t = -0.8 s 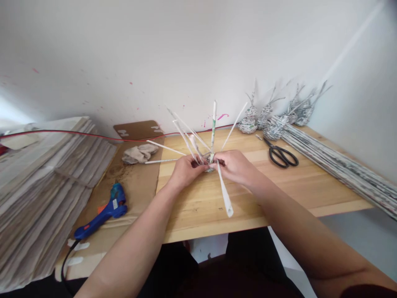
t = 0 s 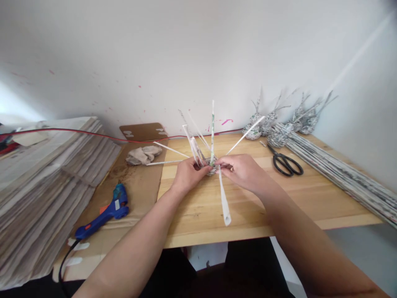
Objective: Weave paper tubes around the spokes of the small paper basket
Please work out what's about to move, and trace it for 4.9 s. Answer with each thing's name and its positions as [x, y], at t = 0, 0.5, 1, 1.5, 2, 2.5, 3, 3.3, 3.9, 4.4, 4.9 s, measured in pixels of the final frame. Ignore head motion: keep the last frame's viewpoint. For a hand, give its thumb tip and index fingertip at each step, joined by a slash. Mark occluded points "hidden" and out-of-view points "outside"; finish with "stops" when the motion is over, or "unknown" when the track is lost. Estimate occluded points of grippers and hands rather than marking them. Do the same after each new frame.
left hand: [211, 167]/[206, 168] [213, 167]/[207, 169] [213, 167]/[204, 169] [213, 167]/[203, 169] [206, 172]/[206, 171] [202, 155]/[205, 162] [210, 166]/[209, 163] [202, 156]/[201, 158] [199, 159]/[191, 152] [200, 163]/[208, 167] [209, 167]/[211, 169]
right hand: [221, 169]/[214, 168] [218, 170]/[212, 171] [218, 161]/[220, 169] [219, 159]/[220, 167] [216, 165]/[219, 173] [219, 163]/[220, 168] [216, 166]/[220, 171] [215, 172]/[218, 175] [214, 170]/[220, 178] [215, 171]/[219, 177] [213, 167]/[216, 176]

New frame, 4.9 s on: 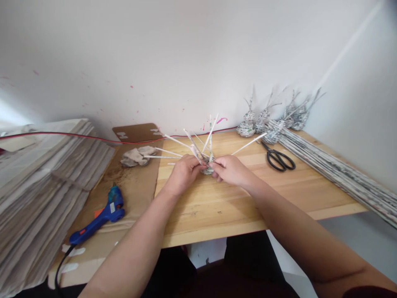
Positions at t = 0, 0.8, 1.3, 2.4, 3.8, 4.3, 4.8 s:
left hand: [204, 165]/[207, 167] [204, 166]/[206, 170] [203, 164]/[201, 167] [205, 166]/[205, 168] [201, 170]/[197, 170] [202, 173]/[198, 173] [200, 173]/[197, 173]
right hand: [209, 165]/[212, 174] [210, 169]/[211, 174] [218, 160]/[216, 163] [211, 161]/[211, 162] [210, 159]/[209, 167] [208, 174]/[210, 177] [213, 171]/[212, 169]

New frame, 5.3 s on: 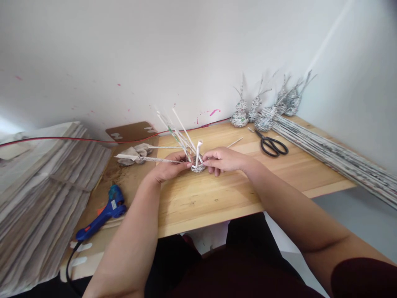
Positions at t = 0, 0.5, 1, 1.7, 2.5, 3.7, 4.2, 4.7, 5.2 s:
blue hot glue gun: [109, 210] [109, 210] [109, 210] [109, 210] [109, 210] [109, 207] [138, 220] [180, 191] [185, 175]
left hand: [194, 165]/[193, 165] [193, 166]/[193, 165] [193, 167]/[193, 166] [196, 171]/[193, 168] [183, 158]/[176, 140] [106, 216]/[102, 203] [145, 229]/[140, 212] [188, 201]/[181, 200] [193, 187]/[185, 184]

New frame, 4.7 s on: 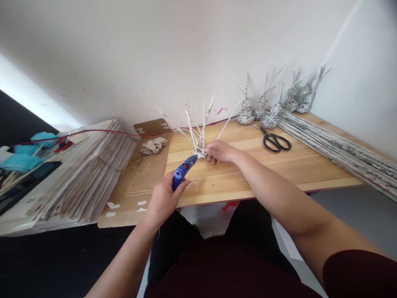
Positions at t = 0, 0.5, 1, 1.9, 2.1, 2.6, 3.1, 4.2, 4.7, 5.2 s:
blue hot glue gun: [182, 171] [187, 161] [187, 160] [188, 160] [188, 160] [187, 162] [144, 171] [135, 170] stops
left hand: [188, 180]/[184, 180] [193, 171]/[188, 170] [193, 169]/[188, 169] [192, 169]/[187, 170] [192, 170]/[187, 169] [191, 171]/[186, 170] [144, 179]/[134, 167] [201, 156]/[200, 151] [198, 153]/[197, 151] [198, 154]/[198, 152]
right hand: [205, 151]/[208, 158] [203, 150]/[207, 158] [203, 150]/[207, 158] [203, 149]/[207, 158] [203, 150]/[208, 159] [203, 149]/[208, 158] [204, 150]/[207, 157] [203, 150]/[206, 157] [202, 150]/[203, 151] [201, 151]/[202, 152]

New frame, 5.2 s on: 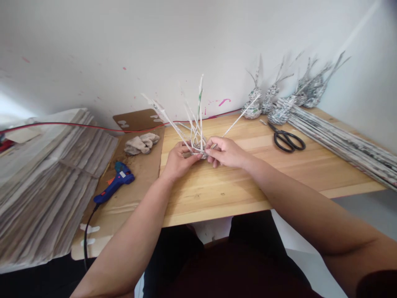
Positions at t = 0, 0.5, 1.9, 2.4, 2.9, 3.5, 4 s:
right hand: [205, 152]/[207, 153] [205, 153]/[208, 155] [205, 154]/[207, 155] [202, 150]/[204, 152] [203, 150]/[205, 152] [207, 144]/[205, 145] [217, 147]/[209, 143]

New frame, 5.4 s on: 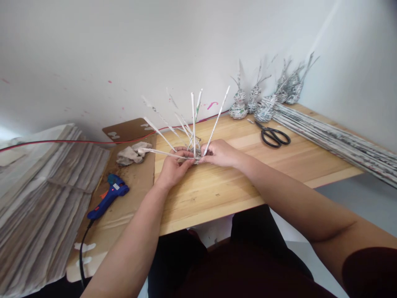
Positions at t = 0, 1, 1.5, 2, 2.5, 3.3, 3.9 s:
right hand: [199, 162]/[204, 161] [199, 158]/[200, 151] [199, 164]/[197, 151] [198, 164]/[198, 156] [197, 172]/[205, 167] [199, 163]/[203, 161] [195, 159]/[205, 157]

